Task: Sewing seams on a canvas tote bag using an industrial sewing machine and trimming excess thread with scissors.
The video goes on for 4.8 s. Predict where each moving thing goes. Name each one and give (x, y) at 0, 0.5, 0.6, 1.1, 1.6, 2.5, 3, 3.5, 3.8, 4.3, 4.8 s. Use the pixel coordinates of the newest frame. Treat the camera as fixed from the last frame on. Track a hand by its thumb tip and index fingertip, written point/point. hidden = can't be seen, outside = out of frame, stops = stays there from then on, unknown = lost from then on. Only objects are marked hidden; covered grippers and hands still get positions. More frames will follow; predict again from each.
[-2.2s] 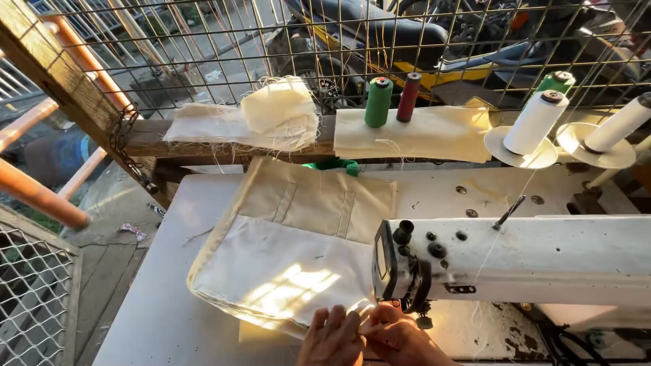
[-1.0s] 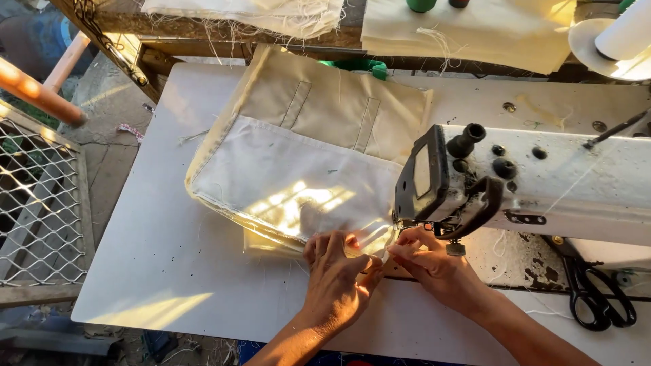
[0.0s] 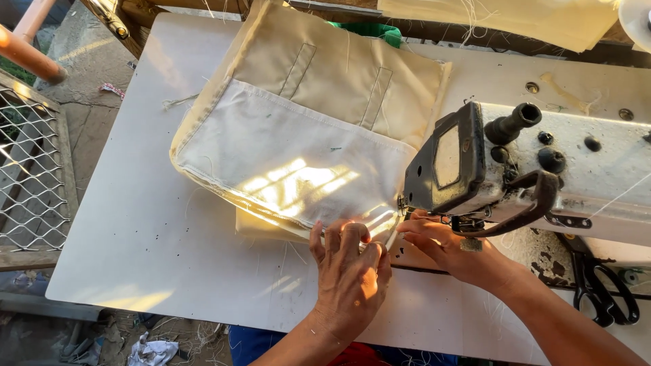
cream canvas tote bag with white pocket and green handles: (310, 124) (306, 125) (307, 126) (309, 134) (296, 137) (291, 130) (302, 127) (296, 123) (318, 122) (320, 128) (307, 132)
left hand: (382, 254)/(376, 260) (380, 254)/(382, 234) (380, 252)/(376, 242) (394, 263)/(386, 256) (391, 254)/(378, 256) (380, 235)/(385, 224) (394, 236)/(388, 219) (388, 235)/(401, 222) (382, 241)/(398, 228) (364, 217)/(352, 222) (380, 224)/(371, 222)
right hand: (412, 243)/(403, 224) (387, 239)/(388, 244) (384, 241)/(385, 242) (405, 255)/(400, 250) (403, 252)/(396, 234) (421, 243)/(399, 232) (408, 235)/(401, 225) (404, 245)/(401, 239) (405, 242)/(399, 235) (416, 238)/(409, 233) (407, 228)/(401, 234)

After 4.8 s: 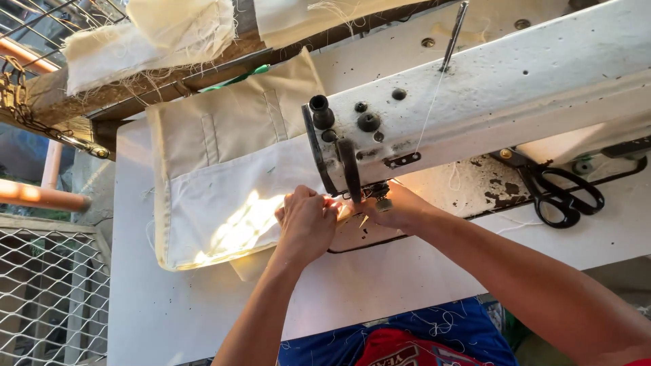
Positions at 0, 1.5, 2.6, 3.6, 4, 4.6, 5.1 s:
left hand: (333, 209)/(329, 211) (344, 218)/(344, 211) (339, 222)/(340, 217) (341, 225)/(331, 226) (340, 224)/(331, 225) (333, 216)/(332, 218) (336, 217)/(331, 212)
right hand: (356, 204)/(358, 210) (352, 207)/(367, 220) (354, 216)/(368, 219) (370, 222)/(359, 216) (365, 226)/(359, 218) (358, 217)/(358, 220) (348, 216)/(352, 219)

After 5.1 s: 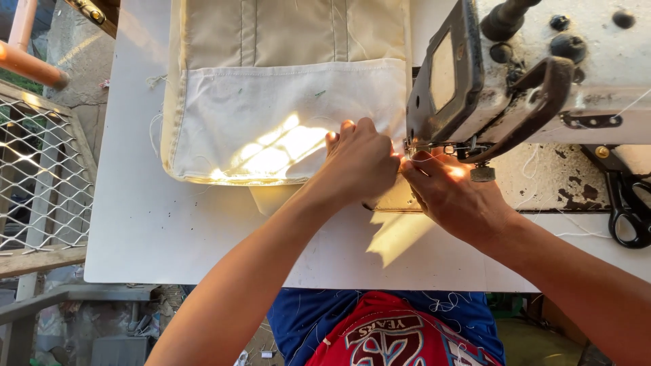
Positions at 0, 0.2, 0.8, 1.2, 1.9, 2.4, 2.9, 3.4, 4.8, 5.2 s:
left hand: (392, 172)/(383, 165) (375, 184)/(377, 158) (370, 183)/(370, 195) (388, 172)/(389, 177) (391, 176)/(388, 182) (386, 179)/(394, 182) (383, 179)/(364, 181) (382, 180)/(367, 184) (404, 163)/(395, 171) (405, 175)/(398, 180)
right hand: (409, 175)/(413, 180) (409, 179)/(412, 176) (401, 198)/(406, 195) (399, 204)/(404, 168) (409, 213)/(404, 178) (460, 202)/(422, 194) (477, 175)/(406, 179) (467, 168)/(409, 168) (446, 171)/(410, 165) (444, 172)/(414, 165)

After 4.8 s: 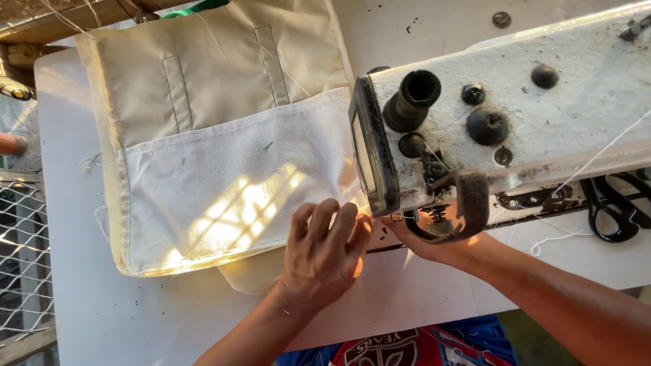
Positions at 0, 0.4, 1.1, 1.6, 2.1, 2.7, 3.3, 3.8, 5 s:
cream canvas tote bag with white pocket and green handles: (232, 129) (236, 125) (233, 122) (236, 122) (233, 125) (232, 128) (231, 126) (225, 129) (211, 151)
left hand: (364, 210)/(356, 221) (371, 212)/(365, 219) (364, 214)/(354, 220) (361, 214)/(357, 226) (355, 221)/(356, 228) (357, 223)/(345, 240) (355, 223)/(346, 233) (352, 215)/(348, 220) (349, 218)/(354, 199)
right hand: (416, 190)/(378, 193) (415, 190)/(382, 190) (422, 174)/(411, 163) (412, 199)/(405, 185) (412, 219)/(402, 213) (416, 216)/(393, 218) (400, 230)/(379, 219) (405, 209)/(385, 191) (383, 233)/(377, 206)

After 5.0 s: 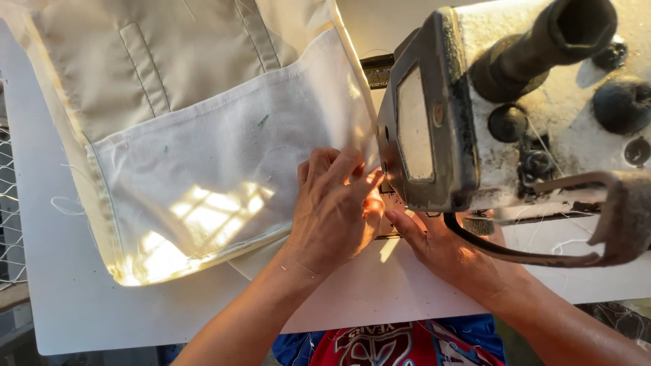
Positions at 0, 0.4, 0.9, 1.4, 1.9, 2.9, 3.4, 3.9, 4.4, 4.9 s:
cream canvas tote bag with white pocket and green handles: (209, 107) (210, 102) (205, 105) (205, 114) (231, 197) (178, 239) (210, 232) (183, 244) (193, 238) (195, 234)
left hand: (363, 199)/(373, 178) (362, 190)/(379, 176) (374, 185)/(381, 176) (279, 221)/(276, 221) (382, 300)/(373, 291) outside (38, 311)/(61, 308) (330, 342)/(309, 333) (332, 305)/(325, 298) (327, 314)/(332, 296)
right hand: (399, 219)/(398, 188) (439, 237)/(420, 213) (542, 297)/(535, 254) (318, 293)/(319, 235) (351, 341)/(326, 325) (307, 301)/(289, 295) (317, 330)/(309, 331) (342, 310)/(320, 304) (357, 252)/(344, 255) (366, 261)/(360, 260)

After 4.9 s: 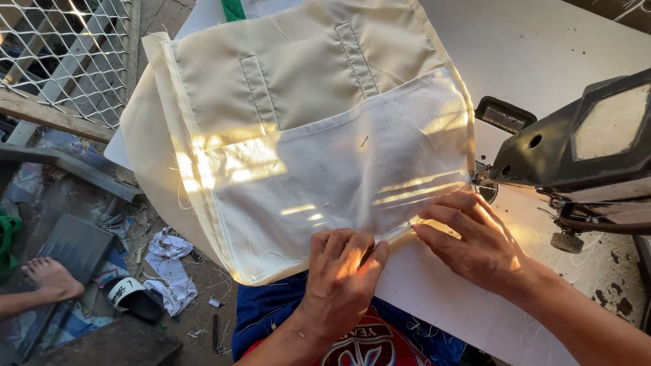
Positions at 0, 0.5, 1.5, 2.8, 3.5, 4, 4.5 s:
cream canvas tote bag with white pocket and green handles: (310, 130) (309, 132) (310, 131) (310, 130) (333, 133) (322, 132) (319, 132)
left hand: (368, 252)/(382, 239) (371, 245)/(384, 246) (399, 233)/(394, 224) (415, 237)/(409, 217) (422, 195)/(432, 184) (425, 203)/(423, 208) (432, 205)/(429, 210)
right hand: (420, 232)/(418, 227) (437, 234)/(432, 224) (424, 218)/(420, 212) (442, 246)/(422, 223) (450, 217)/(452, 204) (436, 201)/(434, 195) (439, 212)/(436, 204)

